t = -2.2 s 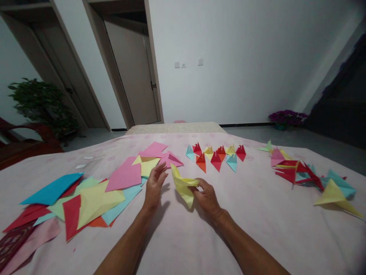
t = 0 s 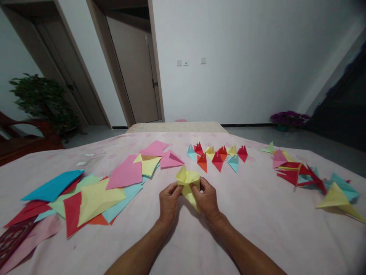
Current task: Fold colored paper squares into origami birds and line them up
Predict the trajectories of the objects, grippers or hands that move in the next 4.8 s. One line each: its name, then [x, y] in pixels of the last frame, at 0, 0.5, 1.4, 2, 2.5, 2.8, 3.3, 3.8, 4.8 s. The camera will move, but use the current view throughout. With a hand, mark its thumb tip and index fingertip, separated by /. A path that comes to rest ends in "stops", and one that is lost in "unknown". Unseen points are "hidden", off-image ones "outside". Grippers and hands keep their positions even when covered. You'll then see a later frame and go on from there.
yellow origami paper: [188, 183] [187, 185] [189, 180] [189, 185] [182, 180] [182, 180] [184, 179] stops
left hand: [183, 185]/[184, 183] [180, 183]/[175, 170] [171, 176]/[172, 172] [185, 185]/[187, 186] [179, 180]/[179, 179] [180, 182]/[181, 181] [182, 183]/[183, 185] [183, 184]/[183, 185] [175, 177]/[177, 174]
right hand: [192, 184]/[191, 182] [190, 184]/[189, 180] [194, 181]/[192, 176] [192, 183]/[191, 180] [197, 184]/[193, 171] [193, 192]/[185, 187] [187, 192]/[185, 190] [188, 185]/[189, 182] [201, 184]/[195, 173]

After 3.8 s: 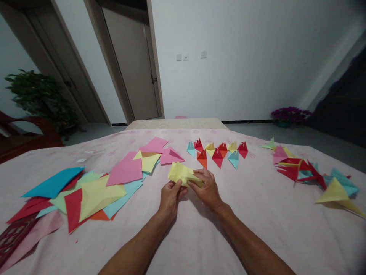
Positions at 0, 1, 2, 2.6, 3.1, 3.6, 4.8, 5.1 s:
yellow origami paper: [182, 174] [183, 173] [184, 178] [187, 179] [189, 191] [187, 182] [181, 180] [181, 180]
left hand: [184, 180]/[183, 181] [175, 174]/[177, 170] [176, 176]/[178, 170] [178, 177]/[177, 171] [178, 177]/[178, 171] [174, 175]/[171, 172] [179, 178]/[171, 171] [177, 178]/[169, 171]
right hand: [188, 181]/[189, 179] [201, 180]/[196, 169] [197, 175]/[201, 164] [195, 178]/[198, 171] [196, 183]/[194, 174] [198, 182]/[195, 181] [191, 183]/[190, 170] [190, 182]/[192, 167]

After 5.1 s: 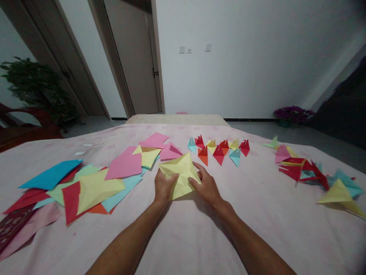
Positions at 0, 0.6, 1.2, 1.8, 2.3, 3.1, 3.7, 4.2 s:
yellow origami paper: [181, 176] [179, 173] [181, 177] [182, 180] [181, 182] [184, 185] [194, 175] [193, 178]
left hand: [178, 174]/[170, 167] [178, 173]/[174, 165] [182, 178]/[177, 167] [182, 184]/[184, 174] [178, 187]/[185, 174] [183, 185]/[190, 178] [189, 179]/[185, 169] [185, 176]/[185, 173]
right hand: [191, 179]/[193, 163] [202, 184]/[189, 176] [200, 180]/[190, 181] [197, 180]/[190, 181] [195, 184]/[188, 183] [191, 179]/[192, 182] [198, 170]/[199, 176] [195, 172]/[194, 176]

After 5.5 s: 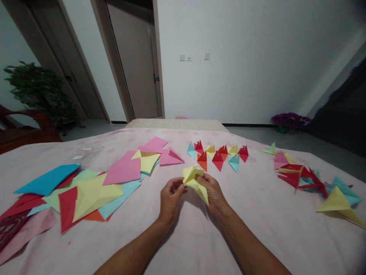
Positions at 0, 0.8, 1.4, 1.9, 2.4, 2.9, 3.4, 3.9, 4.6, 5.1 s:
yellow origami paper: [193, 181] [192, 184] [182, 174] [189, 174] [193, 178] [191, 177] [190, 181] [187, 179] stops
left hand: [186, 185]/[184, 180] [185, 183]/[182, 183] [176, 178]/[176, 180] [186, 184]/[183, 184] [188, 184]/[189, 186] [187, 184]/[186, 186] [189, 184]/[186, 180] [184, 181]/[181, 180] [184, 182]/[183, 177] [182, 179]/[185, 176]
right hand: [196, 176]/[194, 174] [192, 179]/[191, 178] [187, 192]/[185, 182] [191, 182]/[190, 179] [192, 180]/[194, 177] [194, 177]/[202, 166] [193, 179]/[192, 181] [191, 183]/[194, 173] [196, 184]/[193, 184] [192, 181]/[193, 176]

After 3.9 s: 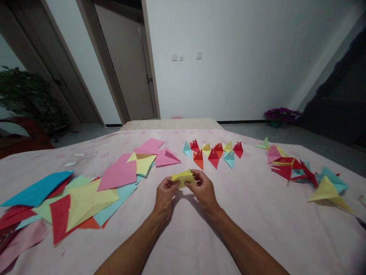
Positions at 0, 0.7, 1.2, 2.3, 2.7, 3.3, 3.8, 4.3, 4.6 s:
yellow origami paper: [183, 179] [180, 179] [181, 178] [187, 188] [179, 180] [188, 180] [183, 176] stops
left hand: [179, 181]/[177, 180] [180, 182]/[179, 177] [178, 179]/[181, 176] [184, 182]/[185, 188] [178, 177]/[180, 182] [180, 183]/[183, 182] [180, 179]/[180, 181] [177, 179]/[180, 178] [177, 179]/[180, 177]
right hand: [187, 182]/[190, 172] [192, 183]/[189, 184] [188, 181]/[189, 176] [188, 180]/[191, 186] [197, 175]/[194, 172] [194, 178]/[194, 180] [191, 184]/[193, 173] [191, 183]/[189, 177] [192, 183]/[189, 175]

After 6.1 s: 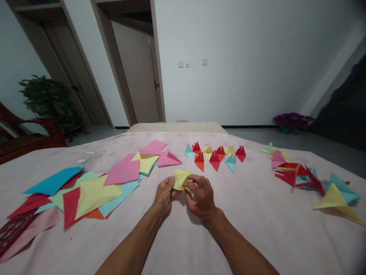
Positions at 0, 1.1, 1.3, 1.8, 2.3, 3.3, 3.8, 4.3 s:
yellow origami paper: [181, 180] [185, 182] [187, 181] [188, 185] [186, 181] [190, 180] [191, 180] [192, 182]
left hand: [176, 177]/[178, 178] [181, 180]/[184, 176] [181, 178]/[185, 175] [186, 184]/[185, 179] stops
right hand: [189, 191]/[184, 185] [191, 179]/[190, 180] [193, 178]/[192, 179] [194, 176]/[192, 177] [194, 178]/[192, 179] [189, 181]/[192, 184] [190, 184]/[189, 183] [189, 187]/[188, 184]

